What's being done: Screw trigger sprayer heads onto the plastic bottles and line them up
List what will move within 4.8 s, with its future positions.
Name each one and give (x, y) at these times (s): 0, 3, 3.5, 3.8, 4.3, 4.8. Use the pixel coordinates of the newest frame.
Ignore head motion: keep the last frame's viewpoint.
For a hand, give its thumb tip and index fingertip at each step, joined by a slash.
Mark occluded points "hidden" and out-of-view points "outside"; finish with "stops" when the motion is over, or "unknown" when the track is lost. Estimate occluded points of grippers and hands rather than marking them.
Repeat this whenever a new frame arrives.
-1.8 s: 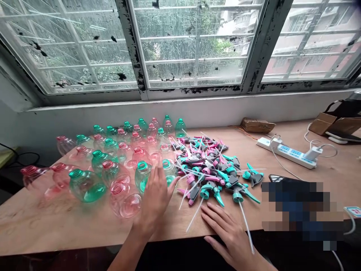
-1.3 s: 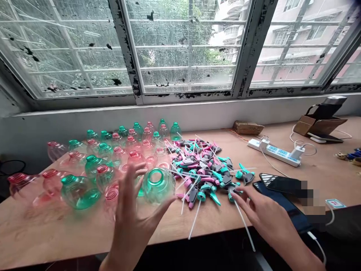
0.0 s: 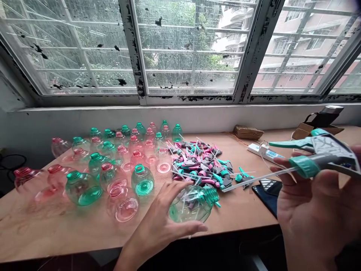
green translucent plastic bottle: (192, 205) (179, 213) (179, 212) (188, 211) (172, 216) (167, 206)
teal and grey trigger sprayer head: (322, 153) (242, 193) (241, 191) (265, 202) (267, 265) (248, 246)
right hand: (312, 166)/(350, 151) (216, 210)/(214, 197) (215, 208)/(212, 196) (227, 213)/(224, 197) (210, 247)/(226, 227) (207, 226)/(215, 213)

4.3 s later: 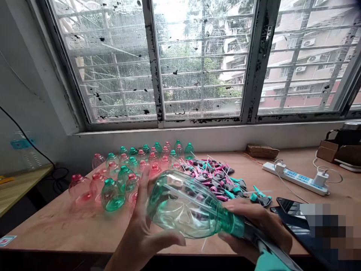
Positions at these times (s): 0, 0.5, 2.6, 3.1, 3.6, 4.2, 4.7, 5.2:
green translucent plastic bottle: (186, 205) (182, 199) (200, 190) (180, 195) (184, 195) (186, 192) (187, 192) (188, 195)
teal and grey trigger sprayer head: (264, 248) (248, 235) (272, 224) (241, 238) (249, 200) (248, 198) (247, 193) (250, 199)
left hand: (185, 223)/(149, 166) (180, 210)/(162, 170) (128, 230)/(150, 269) (171, 203)/(168, 171) (176, 203)/(157, 166) (187, 213)/(164, 166) (178, 213)/(155, 167) (182, 218)/(163, 168)
right hand: (216, 235)/(226, 210) (215, 220)/(218, 201) (228, 203)/(234, 193) (208, 221)/(210, 201) (216, 201)/(218, 193) (216, 203)/(218, 192) (217, 198)/(218, 189) (219, 203)/(220, 190)

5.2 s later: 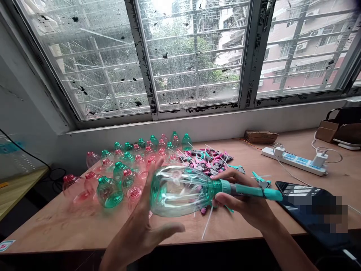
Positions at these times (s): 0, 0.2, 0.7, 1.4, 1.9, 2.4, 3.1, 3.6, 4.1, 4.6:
teal and grey trigger sprayer head: (249, 191) (247, 185) (248, 185) (248, 180) (245, 183) (250, 183) (253, 191) (246, 185) (249, 190) (252, 190)
left hand: (178, 216)/(153, 165) (174, 213)/(155, 165) (177, 210)/(157, 164) (167, 203)/(151, 167) (162, 203)/(149, 169) (166, 204)/(150, 168) (173, 220)/(142, 167) (171, 214)/(150, 167) (175, 220)/(150, 167) (175, 218)/(152, 167)
right hand: (216, 198)/(216, 184) (214, 193)/(214, 182) (217, 191)/(216, 183) (221, 186)/(217, 186) (218, 188)/(215, 190) (220, 184)/(218, 184) (216, 195)/(217, 186) (214, 190)/(214, 183) (213, 193)/(215, 182) (216, 194)/(217, 182)

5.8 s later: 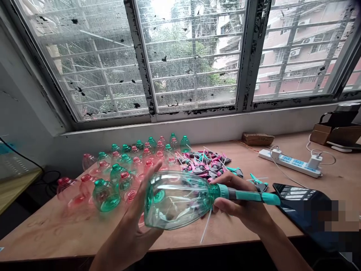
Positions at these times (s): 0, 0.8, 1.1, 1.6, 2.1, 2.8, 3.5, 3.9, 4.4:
teal and grey trigger sprayer head: (248, 196) (247, 187) (249, 189) (250, 188) (248, 191) (244, 186) stops
left hand: (168, 211)/(154, 169) (162, 208)/(148, 171) (176, 227)/(153, 169) (172, 217)/(155, 170) (174, 223)/(158, 170) (162, 208)/(147, 171) (169, 222)/(157, 168) (164, 202)/(147, 166) (163, 210)/(141, 172)
right hand: (213, 202)/(213, 188) (216, 193)/(214, 187) (217, 197)/(215, 190) (218, 192)/(215, 188) (216, 195)/(214, 186) (213, 194)/(213, 188) (212, 195)/(212, 184) (211, 195)/(211, 185) (213, 198)/(211, 188)

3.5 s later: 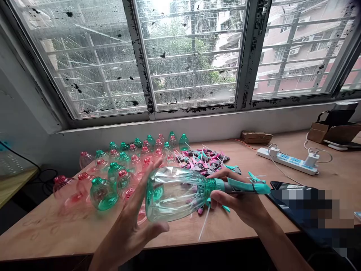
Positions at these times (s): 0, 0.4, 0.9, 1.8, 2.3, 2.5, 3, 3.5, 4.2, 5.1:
left hand: (166, 221)/(154, 167) (161, 200)/(144, 164) (160, 208)/(137, 170) (156, 208)/(147, 172) (163, 210)/(147, 169) (166, 213)/(147, 170) (164, 214)/(145, 170) (160, 215)/(141, 173) (172, 223)/(153, 168) (170, 219)/(155, 167)
right hand: (209, 193)/(210, 182) (208, 193)/(209, 183) (211, 196)/(209, 186) (212, 190)/(210, 184) (210, 191)/(209, 184) (213, 188)/(212, 181) (210, 188)/(211, 186) (217, 184)/(214, 181) (213, 186)/(212, 185) (210, 194)/(210, 184)

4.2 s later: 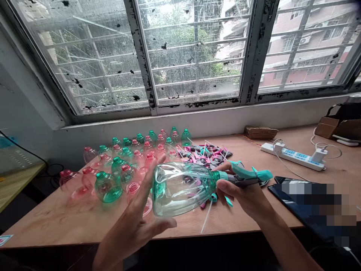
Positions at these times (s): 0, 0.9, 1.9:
left hand: (175, 216)/(155, 162) (174, 212)/(157, 161) (161, 194)/(153, 169)
right hand: (217, 180)/(215, 179) (214, 188)/(214, 178) (219, 176)/(220, 198)

